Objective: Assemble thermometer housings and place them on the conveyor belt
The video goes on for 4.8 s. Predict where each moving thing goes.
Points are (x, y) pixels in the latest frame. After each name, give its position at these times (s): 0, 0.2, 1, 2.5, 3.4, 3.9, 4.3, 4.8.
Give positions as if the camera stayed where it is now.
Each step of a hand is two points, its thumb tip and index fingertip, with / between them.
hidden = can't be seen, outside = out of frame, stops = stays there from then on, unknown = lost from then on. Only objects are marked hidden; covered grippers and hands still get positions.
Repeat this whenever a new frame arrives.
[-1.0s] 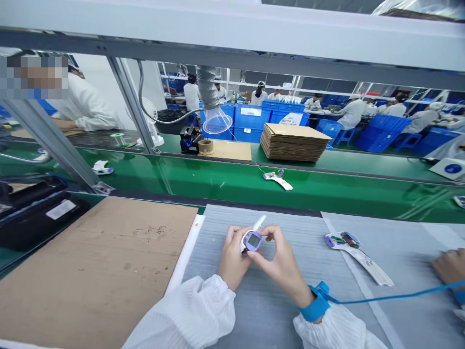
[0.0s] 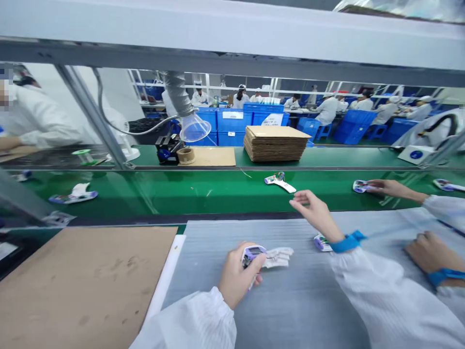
white and purple thermometer housing: (263, 258) (291, 254) hidden (299, 262) stops
white and purple thermometer housing: (279, 181) (283, 180) (241, 257) (246, 286) (237, 275) (238, 277) (239, 278) (240, 280)
left hand: (264, 255)/(264, 258) (295, 245)/(290, 248) (252, 254)/(251, 242) (251, 286)/(250, 275) (242, 278)/(240, 279) (221, 281)/(227, 272) (176, 260)/(189, 259) (242, 277)/(246, 261)
right hand: (290, 203)/(293, 198) (295, 186)/(299, 180) (253, 253)/(240, 232) (256, 284)/(250, 269) (243, 190)/(244, 189) (143, 229)/(137, 235) (61, 276)/(46, 299) (247, 250)/(247, 247)

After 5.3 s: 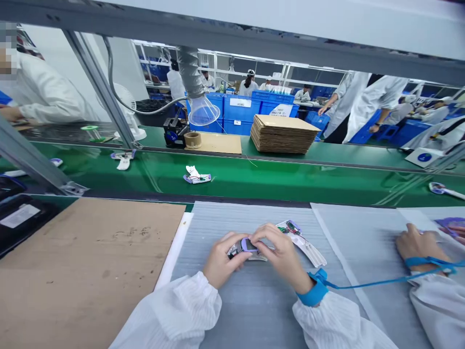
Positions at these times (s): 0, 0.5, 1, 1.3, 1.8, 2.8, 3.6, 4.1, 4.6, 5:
white and purple thermometer housing: (247, 248) (247, 249) (247, 250) (238, 238) (235, 238) (231, 246) (341, 235) (344, 246) stops
white and purple thermometer housing: (196, 175) (196, 175) (196, 175) (196, 175) (196, 175) (196, 175) (251, 181) (240, 215) (244, 232) (242, 245)
left hand: (251, 253)/(253, 240) (252, 253)/(253, 239) (253, 254)/(254, 242) (242, 242)/(241, 229) (241, 245)/(233, 225) (240, 247)/(242, 241) (265, 173)/(262, 173) (257, 239)/(263, 224) (236, 245)/(238, 235) (243, 254)/(238, 241)
right hand: (255, 242)/(252, 246) (254, 242)/(252, 240) (255, 241)/(251, 244) (249, 241)/(250, 237) (237, 246)/(246, 232) (241, 266)/(238, 232) (345, 238)/(345, 230) (257, 212)/(261, 223) (244, 235)/(250, 231) (240, 246)/(231, 233)

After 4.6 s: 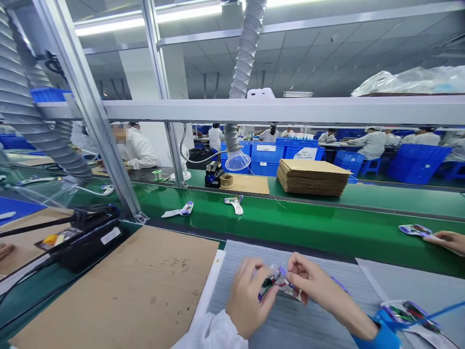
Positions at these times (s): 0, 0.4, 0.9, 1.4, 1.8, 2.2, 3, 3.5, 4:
white and purple thermometer housing: (278, 281) (268, 292) (272, 283) (274, 280) (278, 282) (268, 273) (266, 268) (266, 273) (264, 273)
left hand: (274, 287)/(275, 275) (282, 298)/(275, 283) (279, 285)/(277, 277) (280, 290)/(277, 279) (285, 297)/(282, 284) (278, 284)/(273, 275) (270, 281)/(262, 262) (277, 285)/(268, 266) (272, 283)/(267, 267)
right hand: (282, 276)/(288, 274) (278, 289)/(269, 272) (281, 287)/(273, 275) (284, 282)/(279, 273) (286, 277)/(284, 281) (282, 283)/(281, 289) (270, 280)/(283, 266) (270, 287)/(277, 270) (266, 288)/(274, 261)

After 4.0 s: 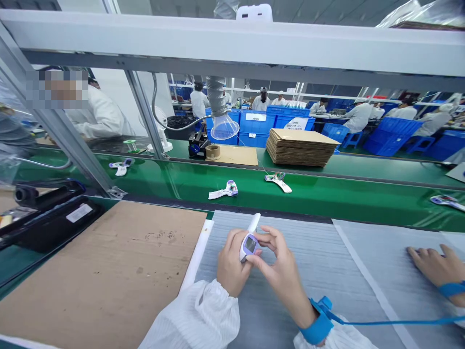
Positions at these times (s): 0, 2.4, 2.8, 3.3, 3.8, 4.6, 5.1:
white and purple thermometer housing: (250, 244) hidden (368, 256) stops
white and purple thermometer housing: (278, 180) (255, 258) (270, 241) (269, 240) (279, 246) (269, 239) (265, 240)
left hand: (257, 248)/(253, 235) (270, 259)/(263, 242) (267, 249)/(266, 238) (267, 249)/(267, 239) (274, 255)/(275, 245) (265, 246)/(263, 237) (261, 248)/(254, 229)
right hand: (251, 254)/(260, 229) (271, 259)/(265, 259) (278, 248)/(268, 241) (278, 249)/(272, 244) (281, 242)/(280, 243) (275, 248)/(272, 253) (262, 246)/(274, 236)

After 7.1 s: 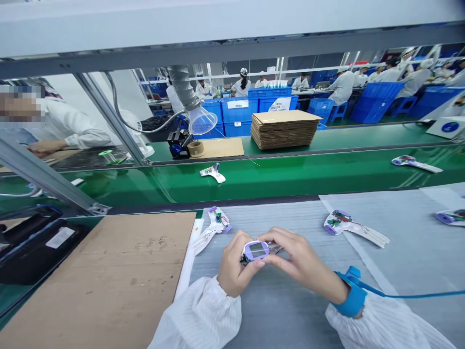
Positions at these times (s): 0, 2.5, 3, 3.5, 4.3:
white and purple thermometer housing: (256, 251) (350, 224) stops
white and purple thermometer housing: (213, 174) (262, 251) (256, 245) (254, 245) (246, 247)
left hand: (262, 263)/(259, 253) (256, 242)/(252, 235) (258, 248)/(258, 235) (258, 248)/(259, 235) (255, 247)/(255, 239)
right hand: (262, 258)/(256, 247) (260, 244)/(257, 241) (266, 245)/(257, 238) (267, 245)/(261, 241) (261, 243)/(260, 250)

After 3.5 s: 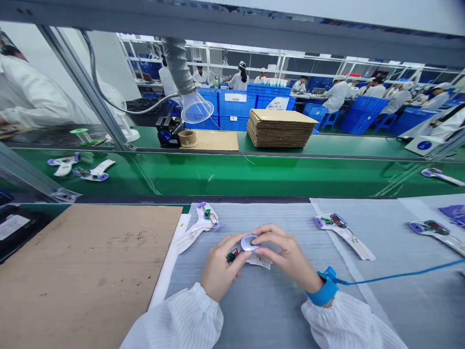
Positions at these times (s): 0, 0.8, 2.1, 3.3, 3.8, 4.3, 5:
white and purple thermometer housing: (247, 249) (239, 247) (241, 243) (247, 250) (308, 240) (371, 230) (371, 230)
white and purple thermometer housing: (94, 174) (94, 174) (94, 174) (94, 174) (169, 175) (218, 179) (252, 272)
left hand: (248, 251)/(250, 237) (245, 249)/(245, 241) (251, 251)/(239, 230) (251, 248)/(249, 235) (161, 170)/(155, 170) (219, 190)/(210, 163) (249, 250)/(248, 240)
right hand: (258, 248)/(253, 243) (252, 246)/(251, 253) (238, 258)/(248, 239) (266, 252)/(261, 227) unknown

